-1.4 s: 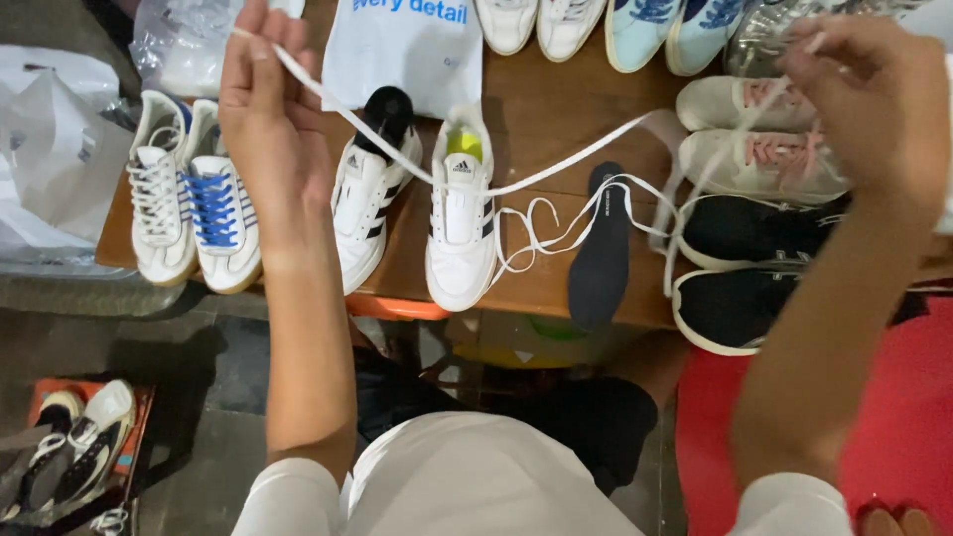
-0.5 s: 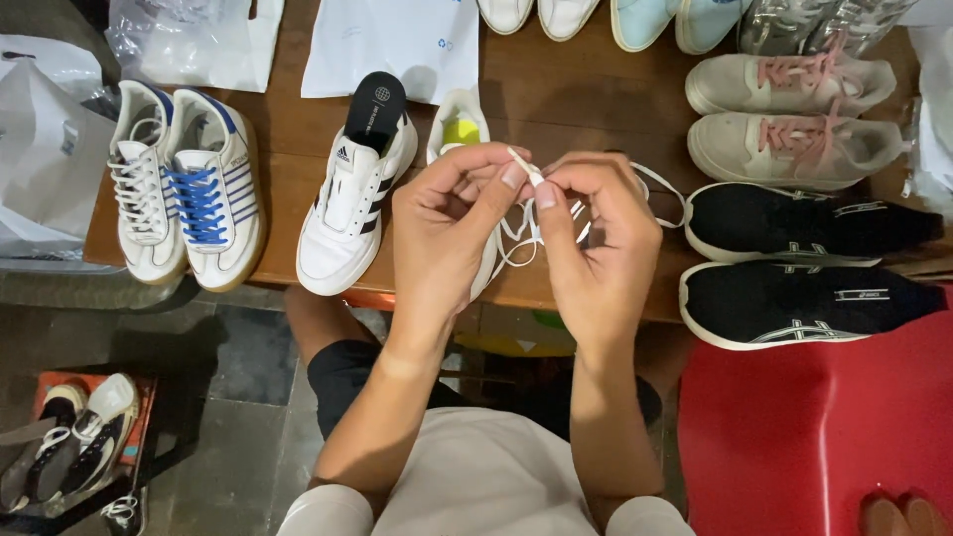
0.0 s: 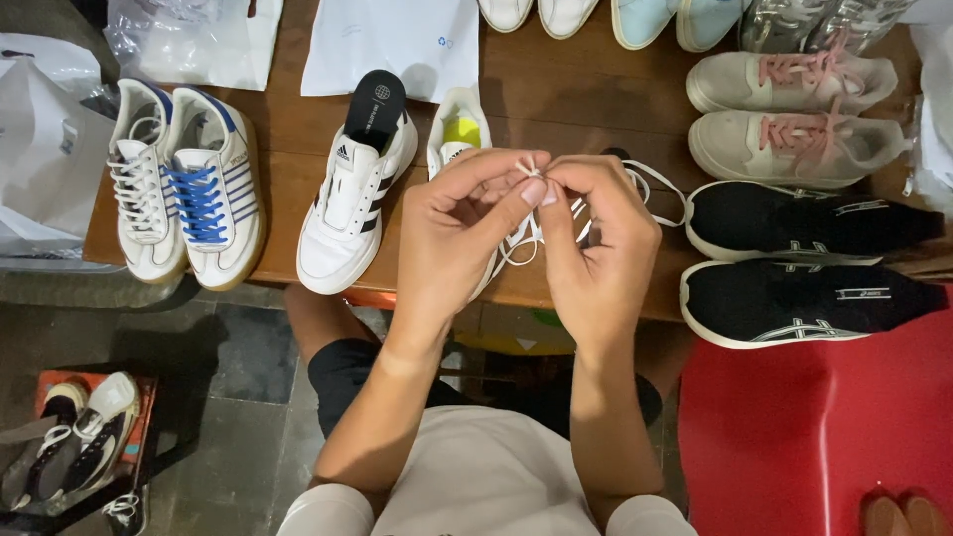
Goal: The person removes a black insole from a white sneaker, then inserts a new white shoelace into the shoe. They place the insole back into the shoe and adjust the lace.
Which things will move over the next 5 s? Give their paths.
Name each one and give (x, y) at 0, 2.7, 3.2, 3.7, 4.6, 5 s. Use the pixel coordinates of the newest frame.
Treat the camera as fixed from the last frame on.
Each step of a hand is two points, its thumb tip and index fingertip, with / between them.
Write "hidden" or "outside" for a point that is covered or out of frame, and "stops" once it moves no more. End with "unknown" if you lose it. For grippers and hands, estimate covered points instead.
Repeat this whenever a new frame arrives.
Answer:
white shoelace: (530, 170) (371, 137) (410, 142) (412, 148) (429, 204) (420, 243)
right hand: (551, 182)/(542, 187) (728, 199)/(734, 195) (842, 195)/(846, 204) (836, 214)/(822, 203) (832, 332)/(846, 329) (901, 517)/(785, 415)

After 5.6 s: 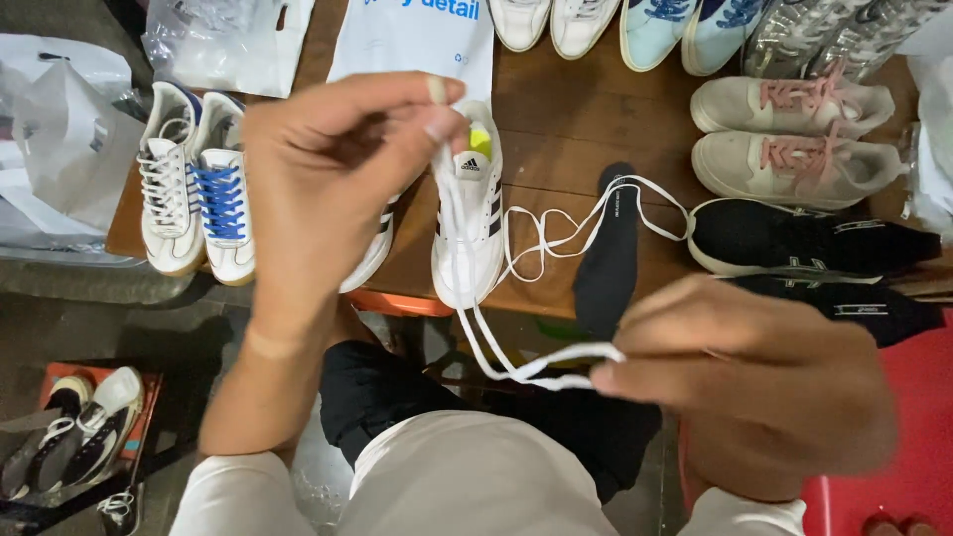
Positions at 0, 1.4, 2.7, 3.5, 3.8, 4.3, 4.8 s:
white shoelace: (484, 350) (602, 160) (542, 254) (542, 296) (541, 270) (542, 252) (458, 197)
left hand: (455, 119)/(451, 85) (559, 252)/(571, 282) (532, 247)/(557, 257) (519, 293)/(522, 307) (503, 258)/(508, 296) (503, 263)/(515, 289) (428, 223)/(453, 234)
right hand: (665, 376)/(603, 384) (671, 36)/(687, 44) (552, 309)/(536, 296) (568, 300)/(529, 279) (579, 305)/(574, 197) (520, 274)/(516, 251) (444, 223)/(427, 201)

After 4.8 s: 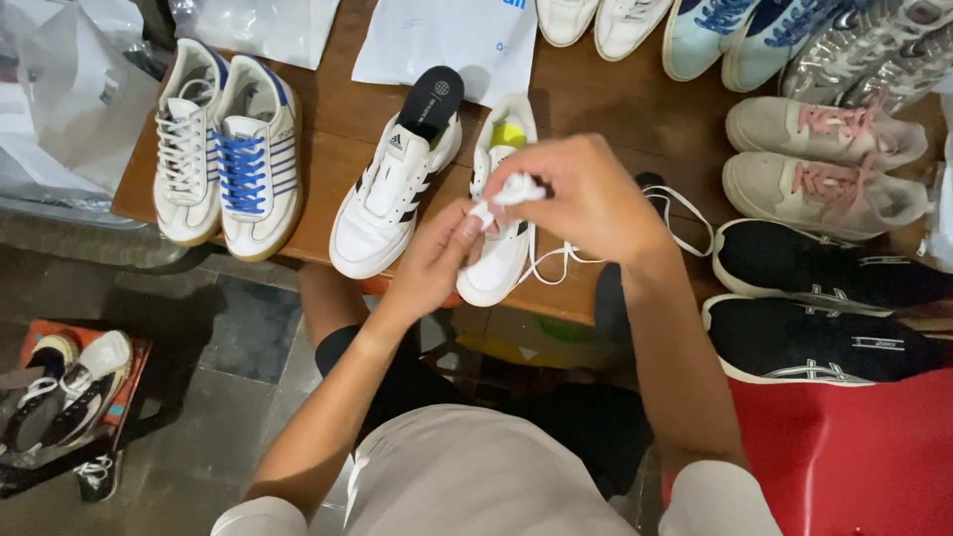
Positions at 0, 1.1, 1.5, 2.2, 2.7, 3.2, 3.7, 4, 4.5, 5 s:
white shoelace: (509, 195) (438, 108) (458, 124) (458, 124) (524, 75) (718, 65) (722, 100) (722, 107) (717, 120) (717, 120)
white sneaker with black stripes: (390, 194) (390, 194) (390, 194) (402, 173) (444, 116) (634, 59) (652, 77) (657, 92) (628, 103) (628, 103)
white sneaker with black stripes: (499, 223) (499, 223) (499, 223) (500, 205) (521, 209) (528, 198) stops
black insole: (616, 290) (616, 290) (616, 290) (616, 290) (616, 290) (680, 253) (668, 248) (673, 239) (674, 246) (643, 272)
left hand: (472, 218)/(494, 232) (373, 324)/(389, 321) (399, 333)/(409, 338) (408, 247)/(352, 181) (437, 197)/(394, 106) (567, 123)/(592, 20) (590, 109)/(630, 29) (599, 123)/(644, 54) (575, 75)/(582, 47) (509, 277)/(480, 197)
right hand: (496, 222)/(483, 198) (432, 125)/(426, 115) (489, 121)/(485, 97) (510, 173)/(520, 156) (550, 194)/(556, 160) (632, 282)/(652, 260) (619, 277)/(629, 253) (619, 274)/(630, 252) (619, 276)/(628, 254) (621, 262)/(638, 247)

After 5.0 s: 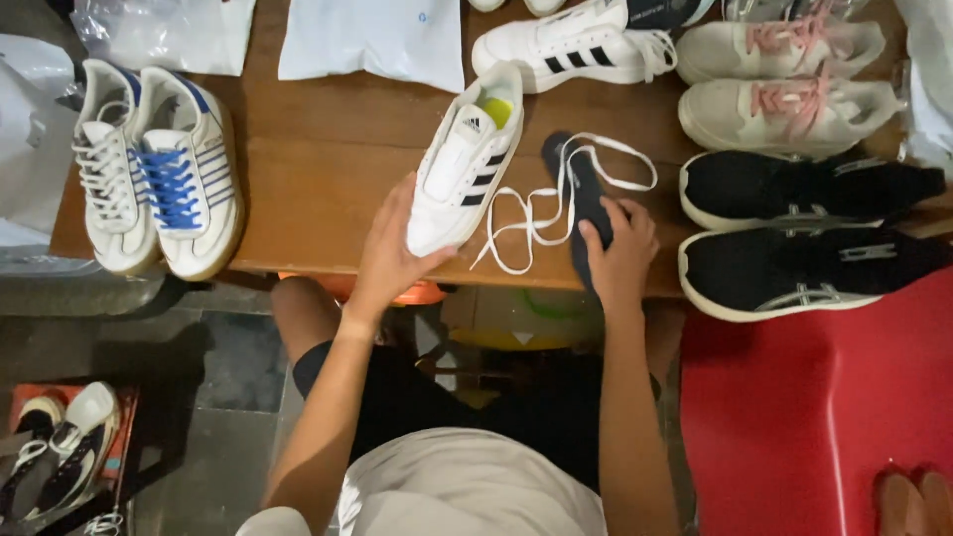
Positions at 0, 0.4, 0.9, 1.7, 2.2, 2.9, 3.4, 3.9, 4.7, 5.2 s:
white shoelace: (551, 208) (552, 199) (632, 93) (531, 137) (503, 143) (638, 150) stops
white sneaker with black stripes: (465, 164) (462, 166) (461, 172) (419, 198) (418, 191) (418, 191) (418, 191) (418, 191) (412, 204) (403, 215)
black insole: (581, 205) (578, 247) (578, 247) (578, 247) (578, 247) (663, 199) (735, 170) (561, 240) (596, 234) (461, 128)
left hand: (463, 249)/(416, 169) (460, 244)/(412, 178) (454, 244)/(412, 186) (395, 271)/(370, 195) (461, 207)/(445, 147) (567, 225)/(561, 176) (612, 203)/(625, 186) (506, 229)/(524, 216) (424, 194)/(436, 157) (413, 204)/(427, 162)
right hand: (585, 219)/(602, 200) (512, 223)/(523, 198) (651, 36)/(677, 45) (584, 72)/(581, 60) (527, 147)/(523, 146) (662, 168)/(697, 88) (753, 163)/(847, 105) (565, 278)/(557, 206) (619, 261)/(614, 191) (465, 157)/(483, 123)

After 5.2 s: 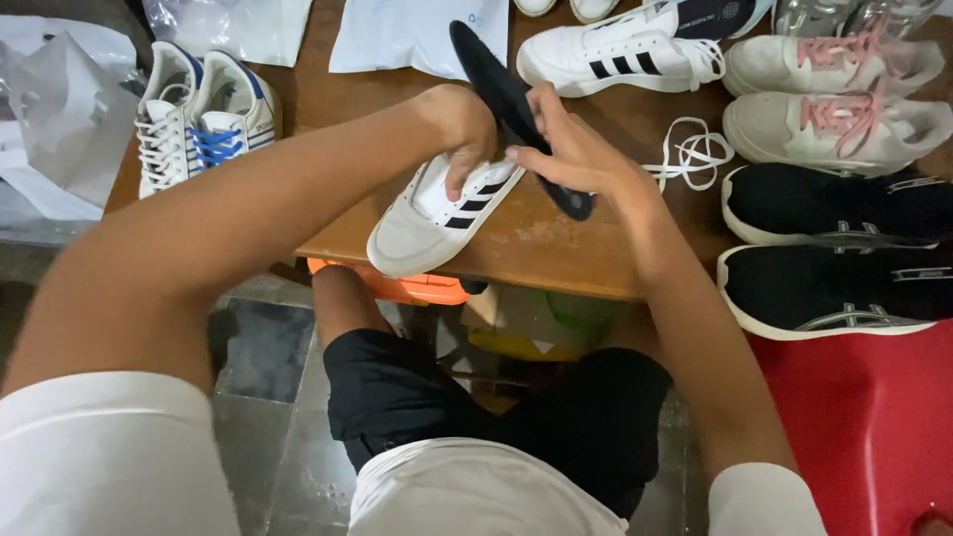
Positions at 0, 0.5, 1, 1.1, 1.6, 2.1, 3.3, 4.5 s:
white sneaker with black stripes: (439, 213) (470, 208) (466, 208) (462, 206) (461, 207) (464, 205) (468, 195) (472, 194)
black insole: (518, 119) (552, 156) (608, 126) (592, 124) (559, 117) (575, 102) (504, 149) (514, 137)
left hand: (450, 203)/(465, 164) (435, 188)/(439, 195) (439, 190)/(441, 197) (434, 179)/(441, 194) (436, 169)/(430, 185) (452, 175)/(437, 181) (449, 180)/(461, 189) (453, 171)/(458, 185)
right hand: (508, 157)/(528, 124) (575, 217)/(573, 153) (621, 178)/(605, 180) (620, 173)/(624, 194) (591, 159)/(576, 174) (580, 165)/(561, 165) (554, 203)/(540, 184) (566, 170)/(570, 159)

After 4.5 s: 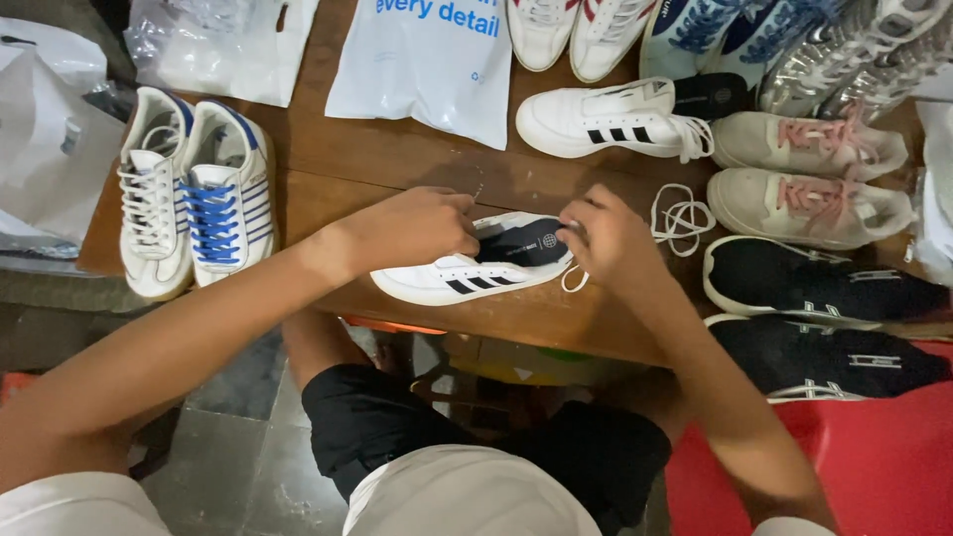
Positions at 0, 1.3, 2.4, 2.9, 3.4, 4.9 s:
white sneaker with black stripes: (474, 268) (503, 298) (505, 303) (504, 307) (507, 308) (530, 249)
black insole: (524, 244) (523, 246) (535, 232) (536, 236) (535, 233) (540, 180)
left hand: (455, 242)/(458, 255) (510, 311)/(499, 317) (524, 286)/(519, 277) (508, 217)/(499, 262) (494, 211)/(497, 269) (512, 248)/(501, 201)
right hand: (563, 238)/(567, 227) (537, 216)/(543, 187) (549, 282)/(549, 272) (496, 305)/(519, 268) (510, 277)/(528, 269) (541, 269)/(565, 228)

